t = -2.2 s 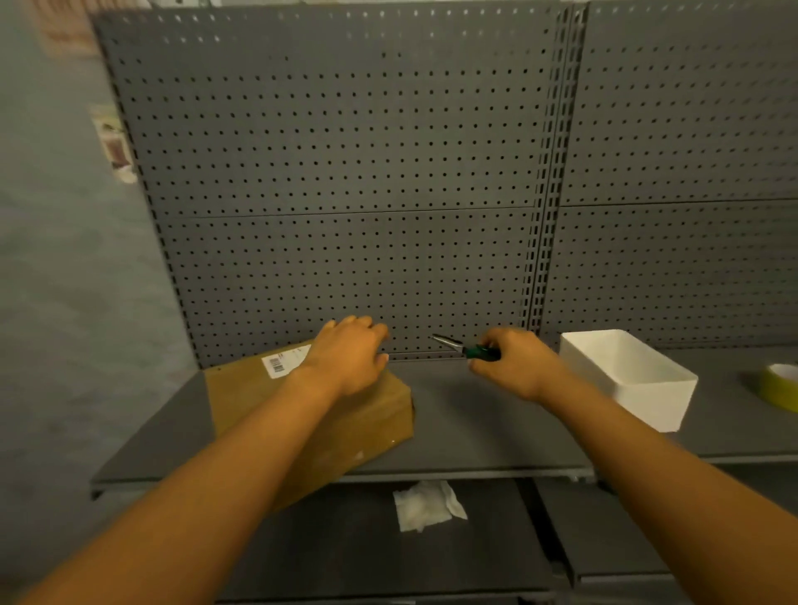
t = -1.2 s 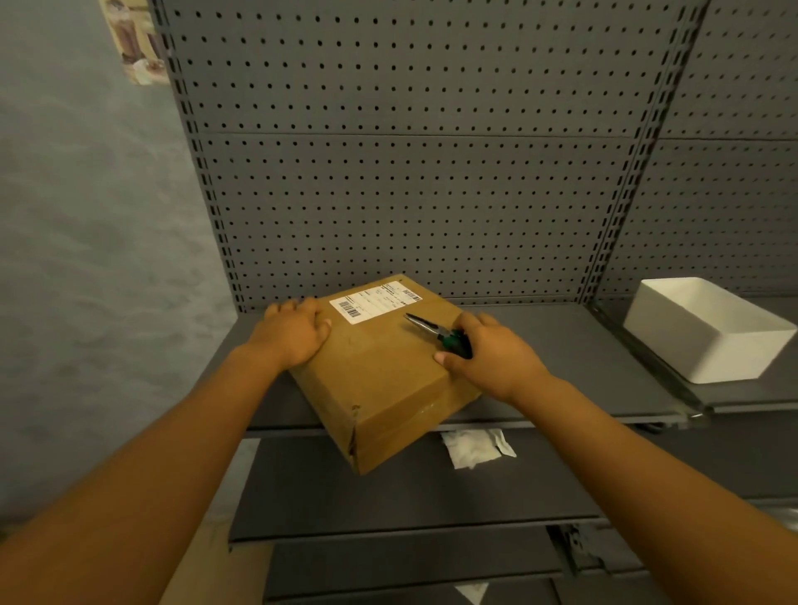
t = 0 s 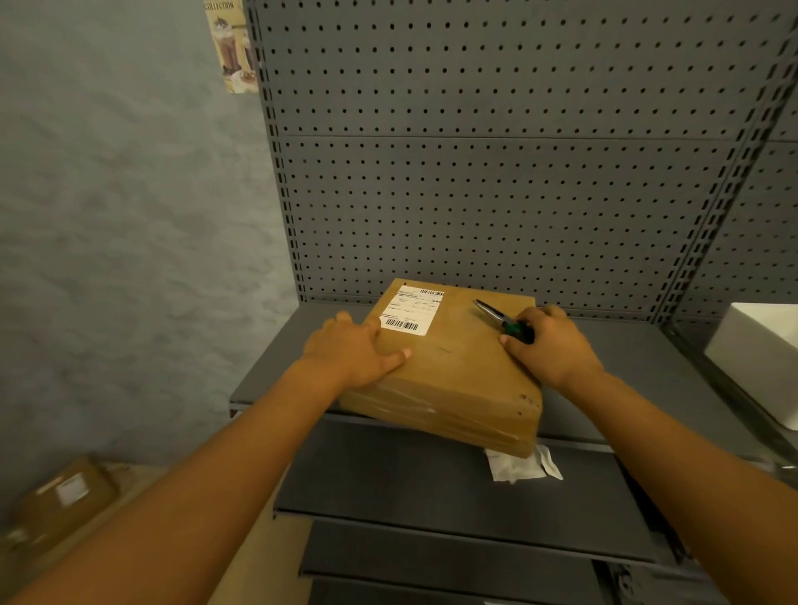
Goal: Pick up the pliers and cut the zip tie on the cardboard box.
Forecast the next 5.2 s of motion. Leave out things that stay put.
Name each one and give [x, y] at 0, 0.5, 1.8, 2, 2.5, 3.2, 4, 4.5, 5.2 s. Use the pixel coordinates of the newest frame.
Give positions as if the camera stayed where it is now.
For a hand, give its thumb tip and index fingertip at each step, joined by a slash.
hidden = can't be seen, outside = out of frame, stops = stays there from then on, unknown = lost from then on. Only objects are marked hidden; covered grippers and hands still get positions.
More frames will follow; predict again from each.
cardboard box with white label: [449, 364] [448, 361] [452, 361] [452, 360] [452, 361] [452, 360] [452, 360] [450, 361] [465, 351]
green-handled pliers: [511, 326] [509, 310] [518, 360] [515, 364] [501, 362] [498, 360] [499, 351] [509, 336] [591, 322]
left hand: [408, 349]/[376, 320] [437, 368]/[412, 322] [443, 366]/[418, 322] [443, 366]/[417, 322] [442, 366]/[417, 321] [439, 365]/[417, 323] [439, 366]/[417, 323] [430, 341]/[418, 322] [489, 305]/[479, 302]
right hand: [500, 335]/[516, 319] [505, 321]/[513, 324] [519, 378]/[532, 368] [515, 378]/[525, 350] [496, 372]/[500, 338] [496, 365]/[495, 337] [496, 355]/[499, 332] [505, 342]/[509, 319] [589, 325]/[591, 294]

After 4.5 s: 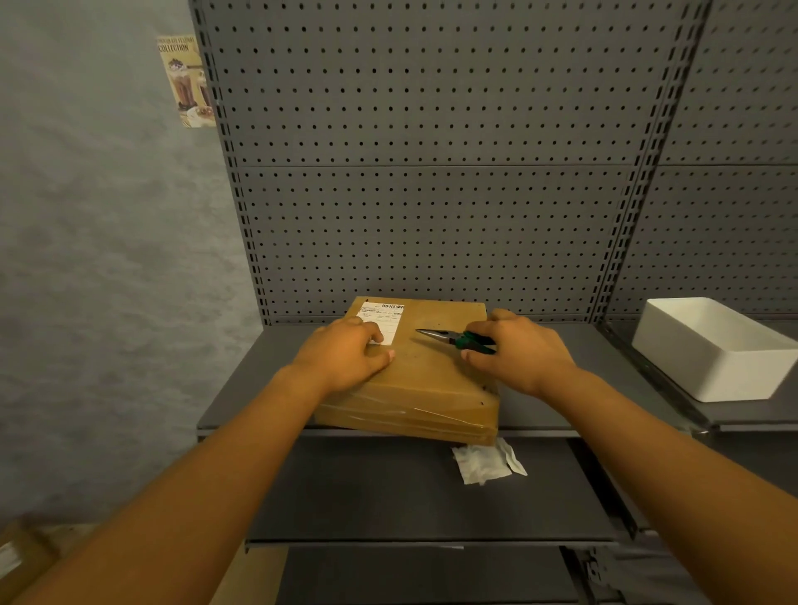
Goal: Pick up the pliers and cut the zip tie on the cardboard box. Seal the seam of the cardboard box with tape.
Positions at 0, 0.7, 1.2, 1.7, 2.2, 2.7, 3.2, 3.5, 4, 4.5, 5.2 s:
cardboard box with white label: [414, 368] [427, 358] stops
green-handled pliers: [464, 339] [534, 321] [727, 318] outside outside [776, 322] [767, 332] outside outside outside outside
left hand: [394, 350]/[381, 334] [444, 313]/[435, 311] [628, 314]/[611, 311] [699, 313]/[681, 310] [686, 308]/[670, 305] [669, 323]/[652, 313] [662, 334]/[644, 316] [708, 310]/[697, 293] outside outside outside
right hand: [460, 345]/[463, 325] [529, 323]/[530, 297] [714, 321]/[706, 302] [797, 323]/[785, 303] [789, 326]/[784, 316] [762, 329]/[760, 315] [751, 337]/[746, 323] outside outside outside outside

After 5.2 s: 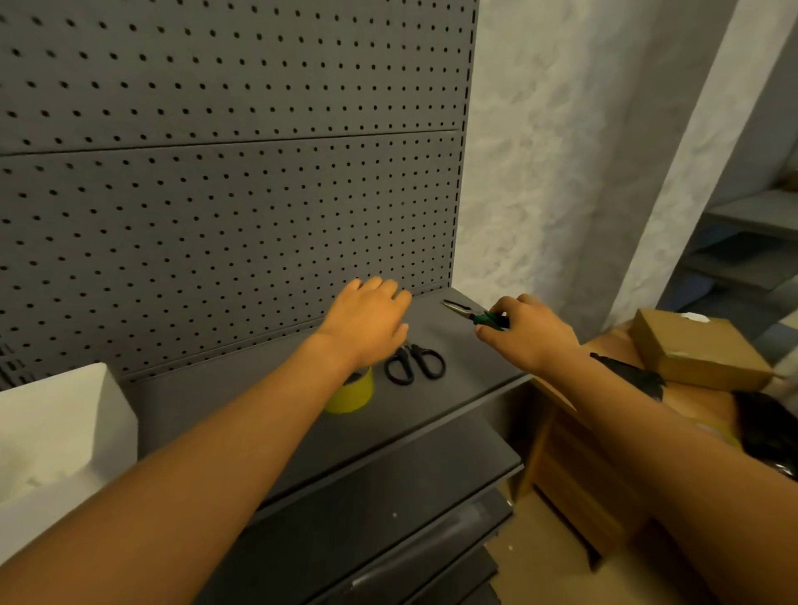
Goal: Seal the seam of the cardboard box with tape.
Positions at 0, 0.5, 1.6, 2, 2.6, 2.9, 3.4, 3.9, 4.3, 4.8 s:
green-handled pliers: [484, 318] [472, 322] [466, 331] [476, 334] [476, 334] [476, 334] [476, 334] [476, 334] hidden hidden
yellow tape roll: [352, 390] [352, 390] [352, 390] [349, 390] [342, 369] [326, 344] [205, 307] outside outside outside
black-handled scissors: [413, 359] [413, 359] [413, 359] [403, 357] [399, 361] [396, 346] [312, 301] [57, 400] outside outside
left hand: [411, 315]/[407, 291] [412, 314]/[406, 294] [381, 317]/[371, 303] [378, 352]/[342, 371] [366, 383]/[350, 380] [341, 360]/[332, 351] [216, 324]/[213, 304] outside outside outside
right hand: [475, 323]/[491, 315] [468, 330]/[485, 321] [453, 336]/[471, 320] [399, 352]/[413, 335] [397, 378]/[416, 364] [395, 360]/[412, 350] [309, 320]/[323, 298] [52, 431]/[84, 378] outside outside

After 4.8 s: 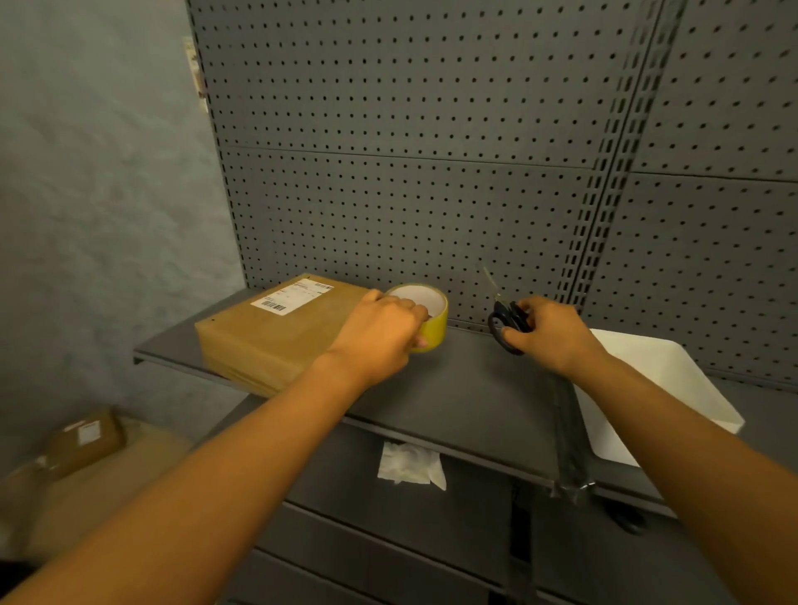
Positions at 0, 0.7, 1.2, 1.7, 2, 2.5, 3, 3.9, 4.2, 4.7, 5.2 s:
cardboard box with white label: [284, 331] [284, 331] [284, 331] [284, 331] [284, 331] [313, 345] [307, 347] [310, 356] [310, 357] [312, 365] [310, 372]
yellow tape roll: [418, 317] [461, 352] [450, 366] stops
black-handled scissors: [505, 316] [514, 372] [500, 396] [495, 393] [484, 395] stops
left hand: [422, 329]/[424, 316] [463, 362]/[460, 354] [442, 373]/[462, 364] [448, 374]/[453, 358] [425, 322]/[425, 303] [290, 300]/[292, 284] [273, 309]/[276, 293] [280, 311]/[281, 296] [288, 306]/[284, 295] [320, 309]/[320, 290] [372, 310]/[387, 298]
right hand: [499, 329]/[517, 312] [508, 386]/[530, 379] [495, 408]/[519, 395] [492, 394]/[514, 391] [479, 356]/[502, 344] [343, 326]/[390, 313] [335, 328]/[384, 319] [352, 328]/[386, 330] [356, 318]/[385, 324] [370, 311]/[397, 321] [364, 310]/[387, 316]

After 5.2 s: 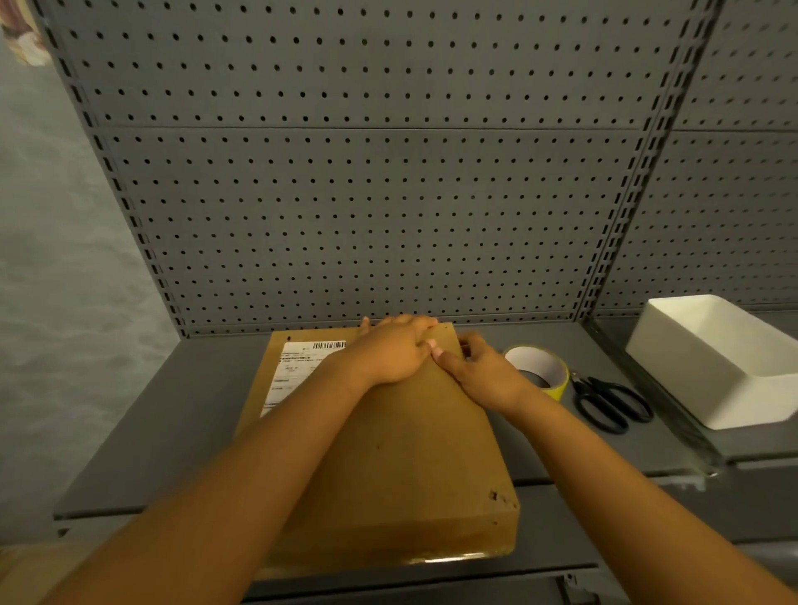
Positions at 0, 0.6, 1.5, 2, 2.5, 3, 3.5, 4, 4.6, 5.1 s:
cardboard box with white label: [380, 443] [382, 442] [372, 448] [366, 435] [366, 432] [376, 425] stops
yellow tape roll: [537, 374] [537, 374] [537, 374] [537, 374] [530, 380] [494, 309] [475, 288] [478, 275] [497, 304] [498, 307]
left hand: [433, 338]/[433, 315] [431, 336]/[434, 315] [430, 336]/[446, 321] [425, 331]/[444, 317] [427, 330]/[445, 319] [485, 280]/[471, 295] [481, 297]/[476, 244] [479, 274]/[466, 227] [466, 272]/[475, 255] [476, 275]/[482, 265]
right hand: [432, 343]/[444, 339] [447, 317]/[454, 337] [449, 342]/[447, 339] [446, 335]/[448, 326] [555, 368]/[561, 346] [524, 309]/[526, 304] [491, 269]/[486, 255] [492, 273]/[489, 252] [500, 277]/[493, 275] [498, 282]/[491, 277]

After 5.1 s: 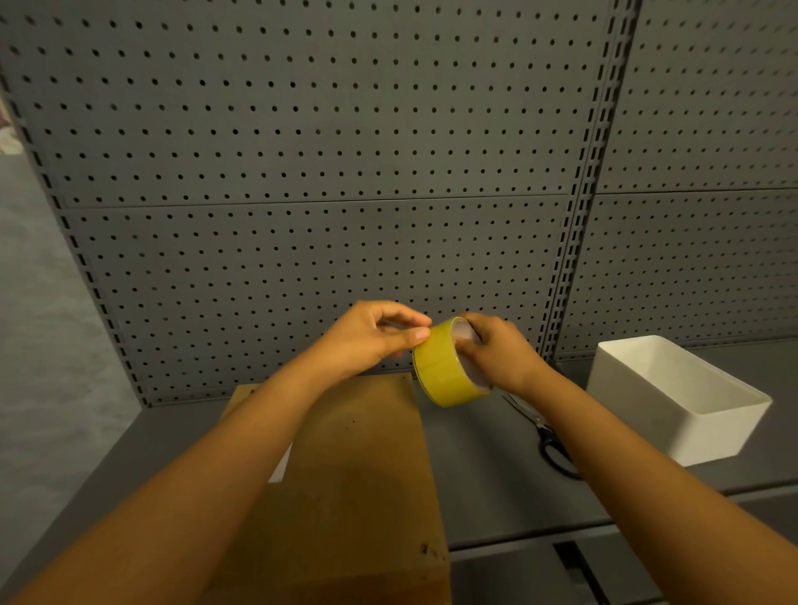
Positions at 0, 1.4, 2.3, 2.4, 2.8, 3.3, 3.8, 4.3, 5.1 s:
left hand: [426, 333]/[432, 323] [420, 346]/[416, 321] [406, 333]/[405, 333] [403, 330]/[404, 333] [405, 327]/[404, 340] [418, 323]/[418, 326] [416, 327]/[418, 335] [427, 317]/[426, 316] [421, 309]/[424, 315]
right hand: [451, 337]/[445, 331] [441, 330]/[439, 327] [444, 330]/[435, 333] [442, 331]/[430, 332] [445, 328]/[436, 323] [442, 328]/[438, 322] [444, 332]/[438, 322] [439, 336]/[438, 320] [456, 349]/[459, 353]

